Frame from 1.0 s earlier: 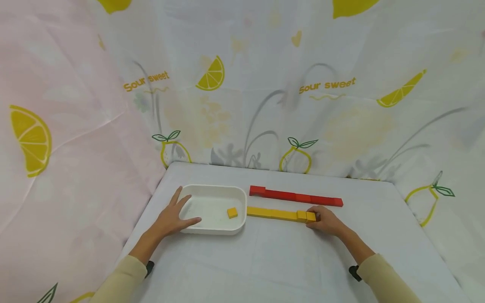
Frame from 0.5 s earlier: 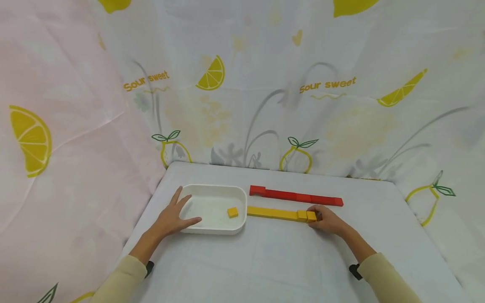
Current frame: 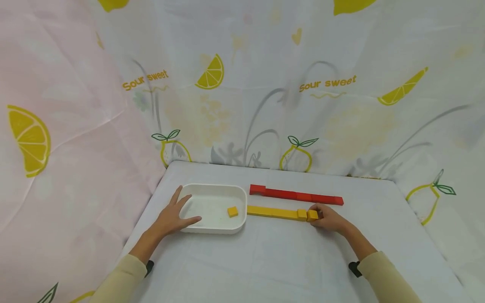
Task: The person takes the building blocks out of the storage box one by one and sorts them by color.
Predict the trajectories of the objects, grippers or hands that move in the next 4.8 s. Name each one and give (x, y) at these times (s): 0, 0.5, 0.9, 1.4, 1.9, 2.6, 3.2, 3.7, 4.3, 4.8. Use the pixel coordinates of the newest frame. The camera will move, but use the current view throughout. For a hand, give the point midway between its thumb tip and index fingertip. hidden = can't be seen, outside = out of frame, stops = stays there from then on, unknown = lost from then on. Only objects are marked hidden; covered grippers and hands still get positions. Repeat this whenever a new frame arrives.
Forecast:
right hand: (306, 220) (305, 219) (305, 220) (303, 219) (303, 219) (303, 218) (303, 218) (307, 196) (282, 198) (259, 202)

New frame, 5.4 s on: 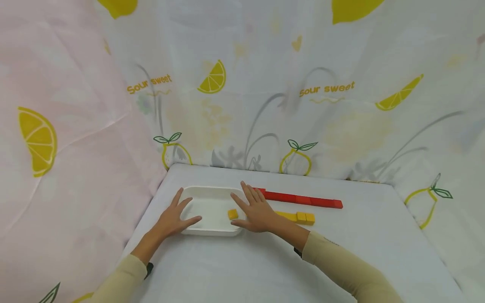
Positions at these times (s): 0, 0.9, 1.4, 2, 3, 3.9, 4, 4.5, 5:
yellow cube block: (233, 215) hidden hidden (216, 216) (215, 212) (224, 208) (232, 208) (287, 213) (325, 214)
right hand: (227, 210) (220, 216) (221, 214) (209, 219) (206, 214) (215, 211) (223, 211) (278, 215) (318, 215)

